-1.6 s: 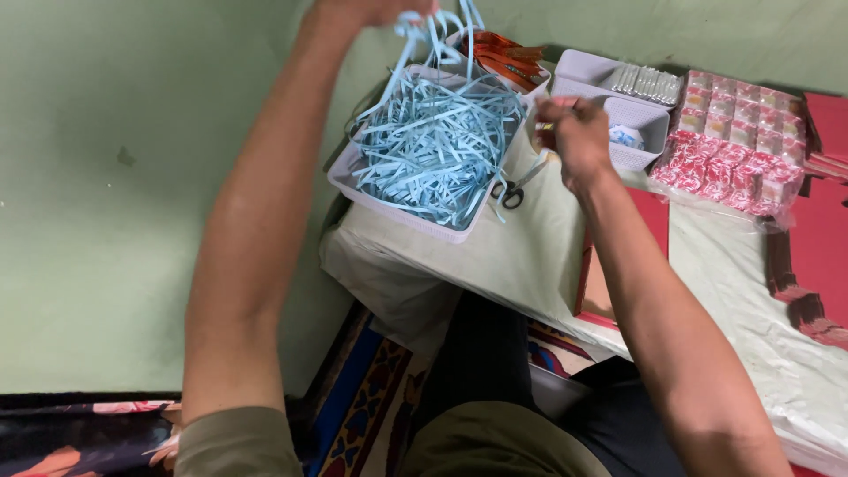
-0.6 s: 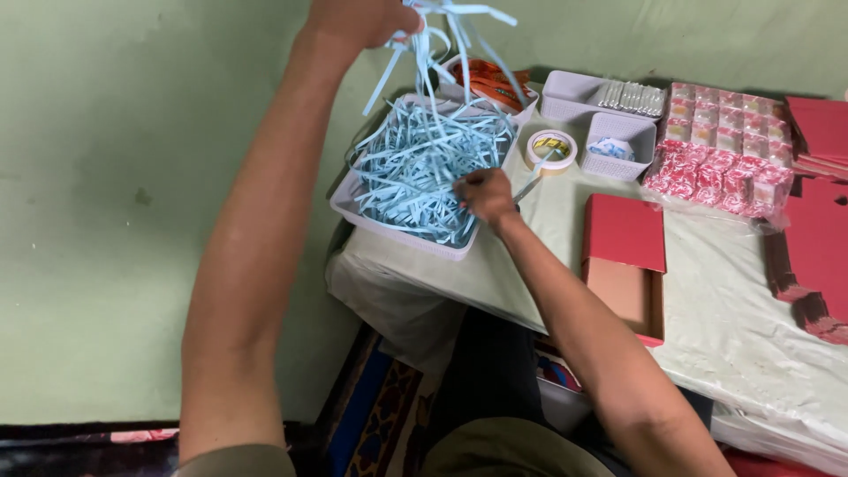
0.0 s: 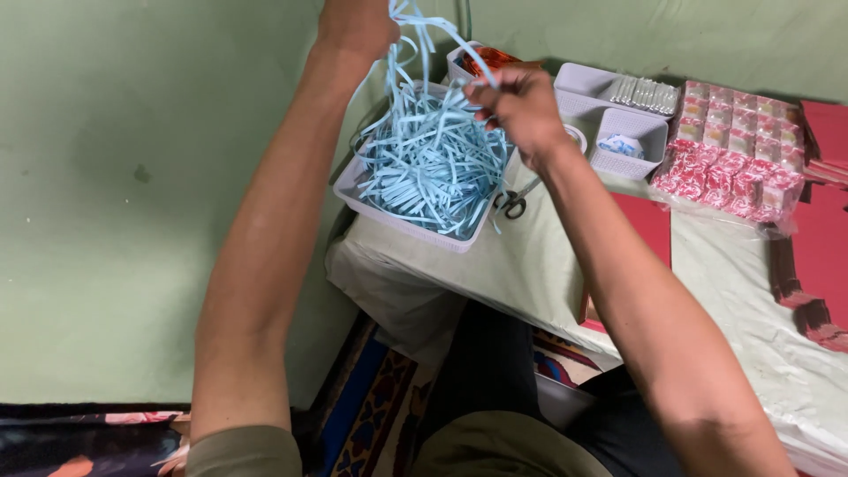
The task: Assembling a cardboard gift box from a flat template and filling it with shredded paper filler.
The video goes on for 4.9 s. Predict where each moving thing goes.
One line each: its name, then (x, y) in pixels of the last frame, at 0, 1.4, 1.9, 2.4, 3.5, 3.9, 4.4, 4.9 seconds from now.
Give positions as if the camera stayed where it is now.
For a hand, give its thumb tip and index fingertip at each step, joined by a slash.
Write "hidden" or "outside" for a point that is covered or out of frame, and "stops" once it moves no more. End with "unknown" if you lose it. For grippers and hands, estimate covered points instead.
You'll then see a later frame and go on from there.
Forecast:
bunch of light blue shredded paper: (408, 29) (571, 48) (687, 77) outside (624, 274) stops
left hand: (419, 46)/(399, 27) (569, 25)/(530, 26) unknown
right hand: (465, 93)/(468, 92) (608, 74)/(639, 54) (615, 225)/(621, 206) (697, 264)/(700, 280) (633, 287)/(639, 281) (620, 290)/(624, 281) (642, 296)/(655, 283) (629, 305)/(627, 285)

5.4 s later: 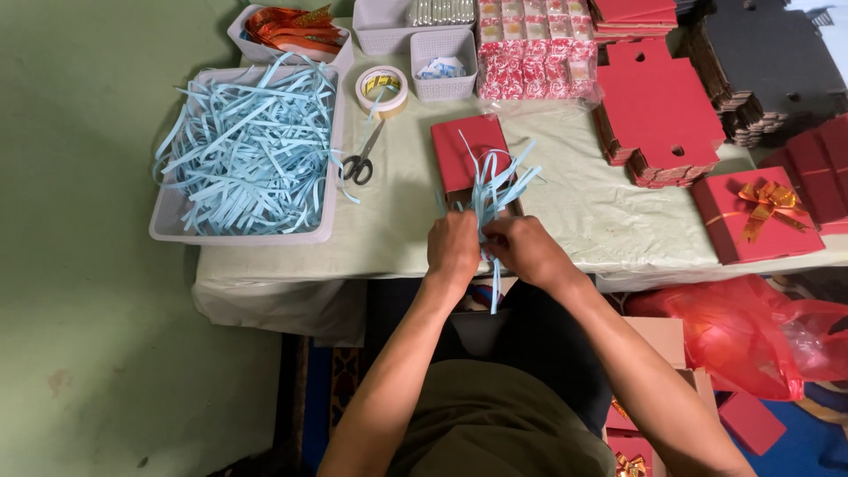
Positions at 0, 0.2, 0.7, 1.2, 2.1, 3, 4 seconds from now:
left hand: (465, 241)/(467, 234) (474, 236)/(474, 234) (482, 236)/(475, 239) (452, 258)/(455, 285) (465, 236)/(463, 239) (478, 206)/(469, 211) (456, 213)/(459, 213)

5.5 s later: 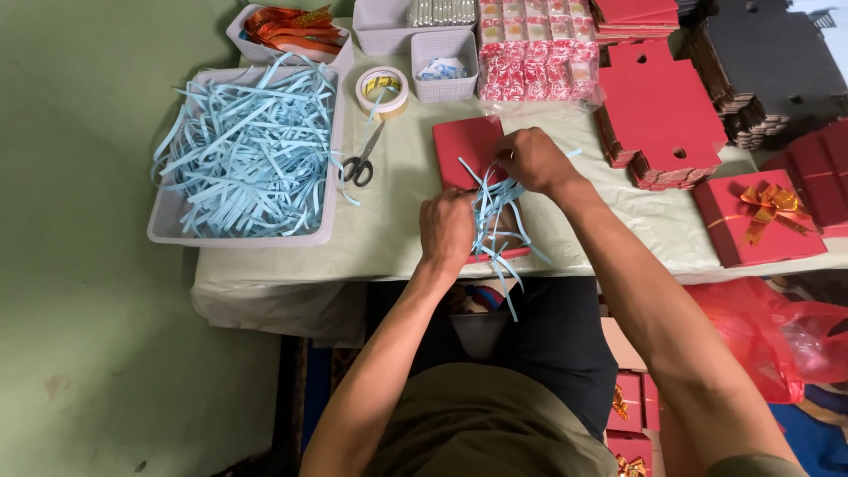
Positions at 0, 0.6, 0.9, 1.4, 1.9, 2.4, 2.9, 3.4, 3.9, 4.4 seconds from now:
bunch of light blue shredded paper: (490, 212) (490, 203) (491, 209) (526, 183) (510, 198) (490, 218) (493, 212) (494, 207) (492, 209) (487, 216)
thin light blue paper strip: (493, 170) (493, 121) (491, 59) (280, 100) hidden hidden hidden hidden hidden hidden
left hand: (470, 206)/(476, 202) (464, 208)/(472, 191) (465, 211)/(470, 195) (477, 221)/(479, 214) (458, 222)/(456, 209) (477, 217)/(476, 204) (469, 215)/(467, 212) (482, 232)/(480, 228) (478, 228)/(482, 224) (459, 264)/(469, 251)
right hand: (501, 162)/(492, 156) (522, 78)/(508, 77) (535, 19)/(514, 14) (308, 70)/(288, 72) (286, 145)/(294, 130) (460, 172)/(482, 169) (484, 301)/(512, 285) (521, 265)/(519, 255) (502, 247)/(492, 243) (506, 244)/(503, 247)

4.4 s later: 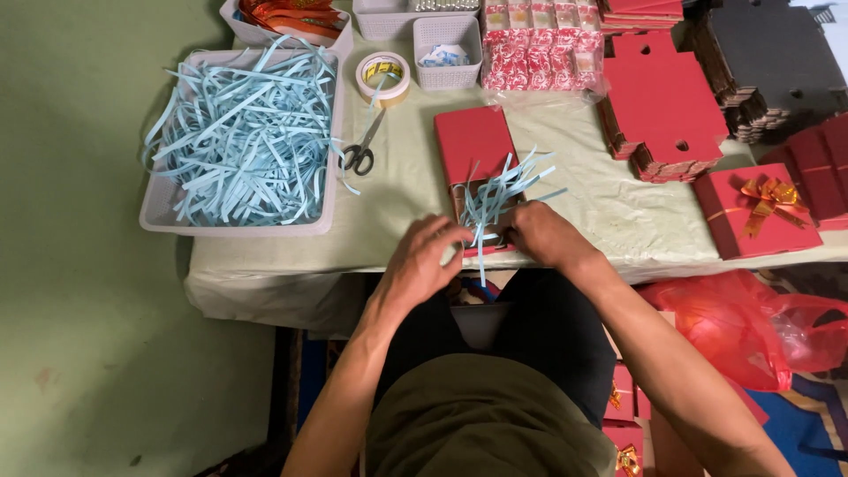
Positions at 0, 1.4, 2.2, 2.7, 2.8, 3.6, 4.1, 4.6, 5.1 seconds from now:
bunch of light blue shredded paper: (488, 204) (494, 201) (513, 189) (506, 197) (505, 199) (503, 190) (507, 201) stops
left hand: (460, 252)/(470, 238) (482, 240)/(476, 243) (505, 207)/(505, 195) (495, 220)/(493, 228) (497, 222)/(495, 228) (509, 208)/(506, 210) (499, 217)/(500, 220) (499, 220)/(506, 212) (502, 224)/(504, 225)
right hand: (505, 232)/(502, 235) (507, 240)/(492, 238) (562, 168)/(545, 145) (545, 200)/(537, 190) (534, 212)/(527, 199) (500, 233)/(501, 229) (526, 235)/(524, 225) (521, 220)/(524, 209) (534, 240)/(530, 240)

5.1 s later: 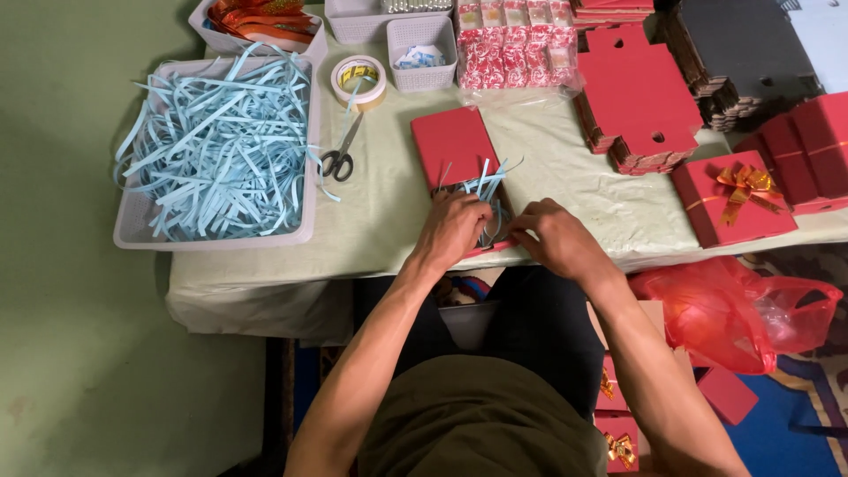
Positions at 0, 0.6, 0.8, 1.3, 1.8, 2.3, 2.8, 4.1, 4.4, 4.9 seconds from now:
bunch of light blue shredded paper: (486, 201) (483, 196) (484, 196) (484, 198) (480, 196) (491, 199) (495, 208) (472, 211) stops
left hand: (483, 222)/(485, 224) (493, 222)/(490, 220) (490, 224)/(488, 222) (489, 225)/(486, 225) (488, 203)/(483, 198) (493, 196)/(491, 194) (489, 213)/(490, 206) (447, 195)/(450, 182) (449, 204)/(458, 197) (452, 199)/(458, 193)
right hand: (515, 237)/(511, 238) (527, 173)/(534, 164) (516, 159)/(524, 156) (511, 222)/(503, 213) (489, 231)/(503, 221) (497, 236)/(499, 228) (513, 187)/(510, 164) (501, 185)/(496, 185) (489, 195)/(495, 184) (496, 193)/(493, 190)

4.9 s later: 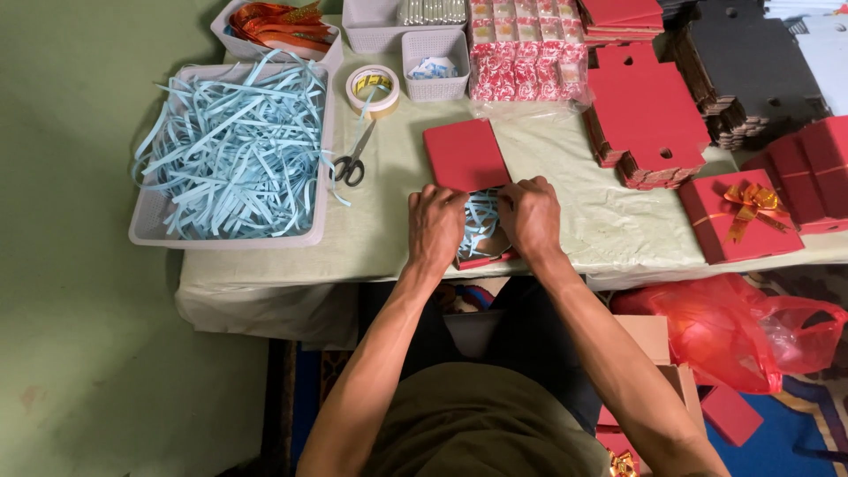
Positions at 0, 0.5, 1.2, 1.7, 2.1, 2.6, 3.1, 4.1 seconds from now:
left hand: (462, 206)/(468, 201) (459, 236)/(468, 231) (468, 247)/(467, 249) (478, 250)/(476, 252) (480, 250)/(474, 255) (484, 259)/(481, 259) (458, 221)/(462, 207) (458, 212)/(462, 194)
right hand: (505, 202)/(503, 199) (502, 211)/(509, 192) (508, 238)/(511, 225) (493, 236)/(497, 227) (507, 248)/(508, 240) (497, 264)/(499, 255) (534, 227)/(540, 205) (506, 226)/(501, 213)

